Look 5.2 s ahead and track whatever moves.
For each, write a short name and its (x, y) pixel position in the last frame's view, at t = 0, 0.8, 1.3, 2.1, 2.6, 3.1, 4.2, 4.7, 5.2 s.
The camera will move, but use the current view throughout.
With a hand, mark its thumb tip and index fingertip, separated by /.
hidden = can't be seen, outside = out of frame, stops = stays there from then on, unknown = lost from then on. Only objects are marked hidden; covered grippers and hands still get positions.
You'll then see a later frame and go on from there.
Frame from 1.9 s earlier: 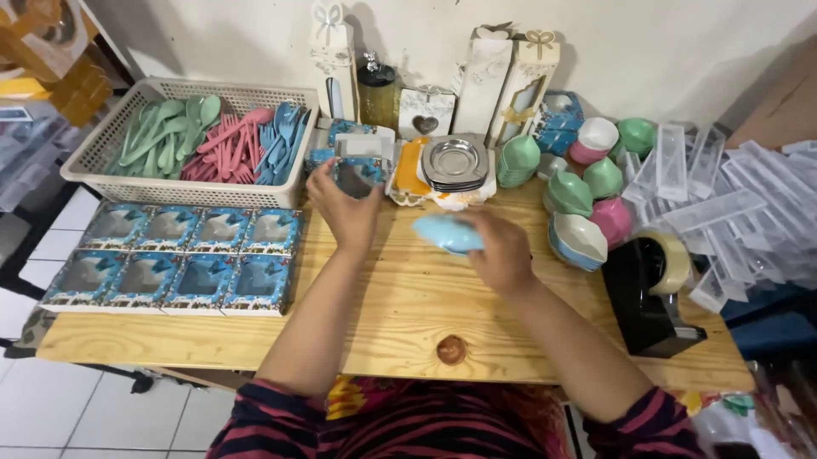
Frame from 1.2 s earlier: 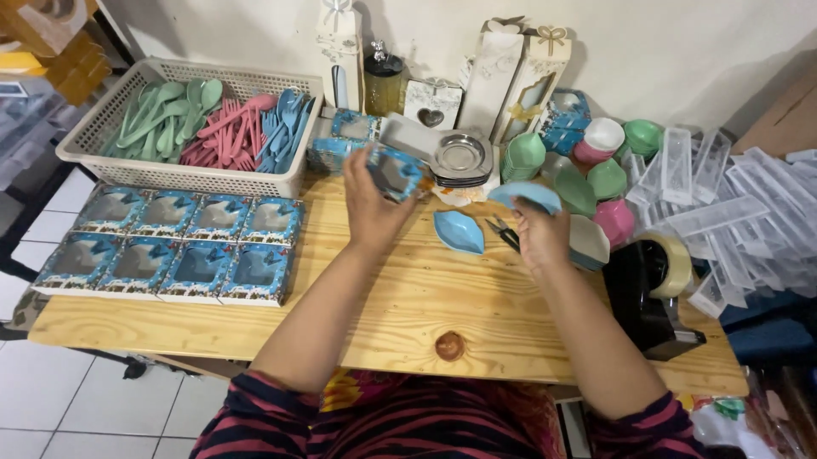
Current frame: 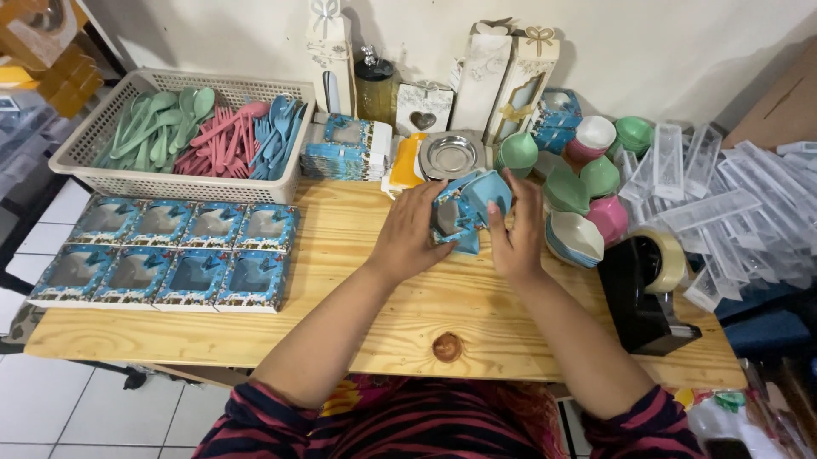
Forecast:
blue leaf-shaped dish: (486, 195) (455, 216) (455, 221) (446, 211) (456, 212) (460, 220) (462, 225) stops
left hand: (452, 242)/(446, 183) (453, 241)/(444, 182) (456, 243)/(451, 186) (471, 239)/(411, 173) (429, 209)/(432, 181) (434, 217)/(440, 194) (437, 218)/(441, 184) (439, 211)/(448, 195) (440, 213)/(452, 202)
right hand: (496, 203)/(507, 171) (489, 205)/(487, 201) (471, 220)/(470, 201) (473, 217)/(488, 184) (482, 209)/(489, 176) (490, 206)/(484, 194) (492, 204)/(492, 190) (488, 208)/(485, 197) (482, 212)/(486, 196)

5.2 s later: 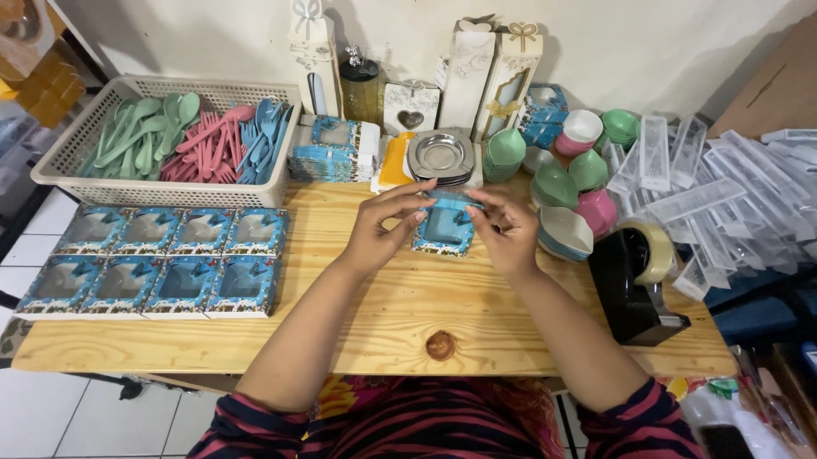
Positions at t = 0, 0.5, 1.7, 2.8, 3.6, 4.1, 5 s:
blue patterned window gift box: (446, 223) (435, 217) (444, 223) (444, 225) (442, 225) (437, 218) (430, 217)
blue leaf-shaped dish: (446, 226) (433, 223) (439, 227) (437, 227) (434, 228) (428, 221) (423, 219)
left hand: (426, 212)/(438, 201) (432, 212)/(409, 184) (458, 254)/(448, 191) (461, 252)/(447, 193) (457, 253)/(446, 193) (451, 249)/(435, 185) (445, 243)/(429, 184)
right hand: (470, 209)/(473, 193) (454, 220)/(463, 214) (461, 215)/(462, 192) (471, 210)/(463, 189) (465, 212)/(453, 189) (465, 226)/(450, 188) (450, 231)/(447, 188)

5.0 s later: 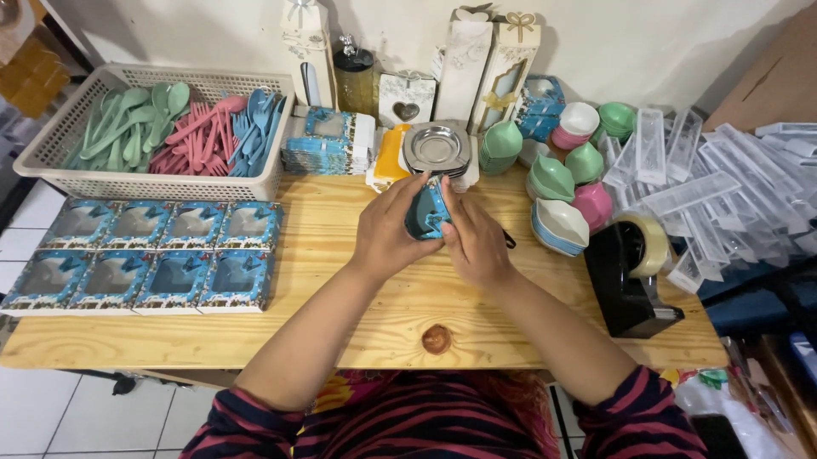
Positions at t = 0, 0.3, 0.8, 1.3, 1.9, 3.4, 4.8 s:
blue patterned window gift box: (428, 210) (428, 211) (443, 210) (456, 203) (403, 190) (94, 278) (8, 355)
blue leaf-shaped dish: (421, 213) (422, 214) hidden hidden (398, 191) (94, 277) (8, 352)
left hand: (443, 237)/(427, 177) (444, 238)/(427, 177) (466, 234)/(451, 176) (467, 238)/(474, 196) (418, 241)/(371, 153) (123, 290)/(24, 290) (68, 321)/(71, 333)
right hand: (449, 224)/(446, 181) (451, 225)/(443, 185) (465, 211)/(461, 174) (484, 197)/(460, 184) (525, 206)/(494, 185) (549, 205)/(516, 197) (450, 202)/(451, 215)

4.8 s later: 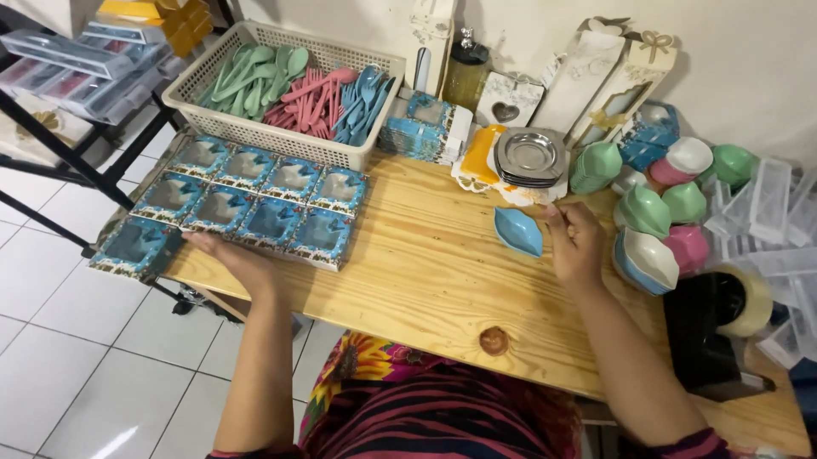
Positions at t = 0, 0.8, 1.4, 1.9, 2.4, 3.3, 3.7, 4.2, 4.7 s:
blue patterned window gift box: (428, 112) (428, 112) (428, 112) (428, 112) (428, 112) (448, 115) (515, 226) (528, 220) (525, 226)
left hand: (192, 229)/(183, 242) (223, 244)/(208, 242) (248, 258)/(228, 244) (248, 259)/(229, 243) (501, 213)/(512, 186) (433, 135)/(439, 108) (483, 222)/(501, 202) (513, 219)/(517, 213) (497, 219)/(500, 220)
right hand: (550, 205)/(545, 219) (550, 206)/(541, 214) (551, 206)/(538, 214) (548, 208)/(539, 218) (526, 222)/(537, 208) (538, 230)/(541, 219) (564, 219)/(546, 202) (542, 214)/(544, 218) (542, 213)/(542, 223)

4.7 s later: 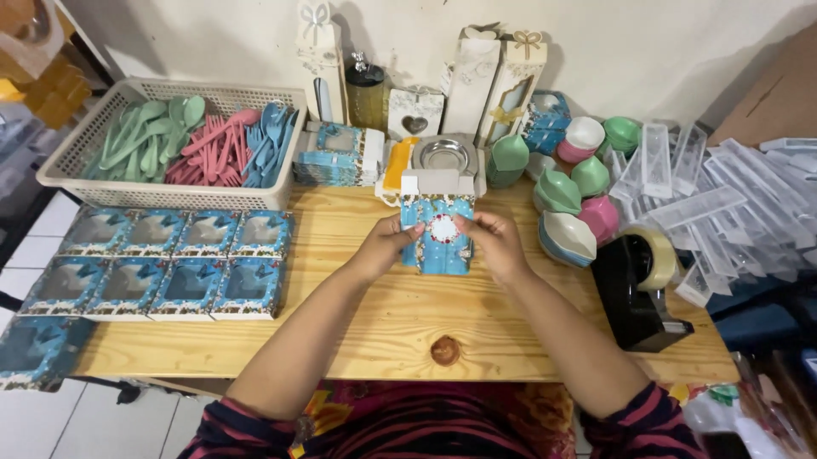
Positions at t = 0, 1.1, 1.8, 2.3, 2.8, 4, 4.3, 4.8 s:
blue patterned window gift box: (438, 232) (451, 250) (447, 243) (451, 244) (450, 244) (447, 249) stops
left hand: (419, 228)/(422, 229) (450, 255)/(451, 230) (448, 243)/(439, 203) (442, 238)/(436, 201) (437, 241)/(433, 208) (433, 239)/(426, 212) (434, 235)/(421, 200) (434, 233)/(434, 210)
right hand: (453, 215)/(457, 224) (522, 192)/(487, 197) (457, 223)/(463, 183) (463, 219)/(468, 179) (466, 223)/(479, 207) (482, 214)/(487, 211) (481, 216)/(490, 201) (489, 218)/(468, 218)

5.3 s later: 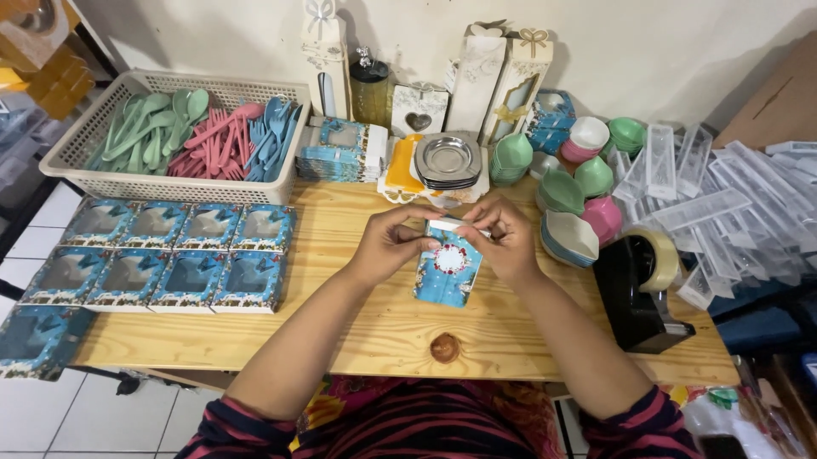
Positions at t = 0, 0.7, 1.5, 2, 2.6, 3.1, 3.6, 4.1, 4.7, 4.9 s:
blue patterned window gift box: (449, 263) (427, 247) (448, 234) (447, 234) (448, 235) (448, 236) (444, 230) stops
left hand: (443, 243)/(443, 213) (437, 229)/(431, 206) (460, 259)/(447, 203) (457, 257)/(449, 204) (454, 257)/(449, 206) (457, 257)/(449, 208) (455, 253)/(440, 198) stops
right hand: (461, 231)/(480, 230) (442, 242)/(457, 229) (462, 229)/(466, 204) (474, 228)/(469, 204) (473, 224)/(467, 200) (469, 224)/(463, 200) (468, 233)/(456, 194) (466, 233)/(454, 195) (458, 242)/(459, 194) (459, 242)/(457, 196)

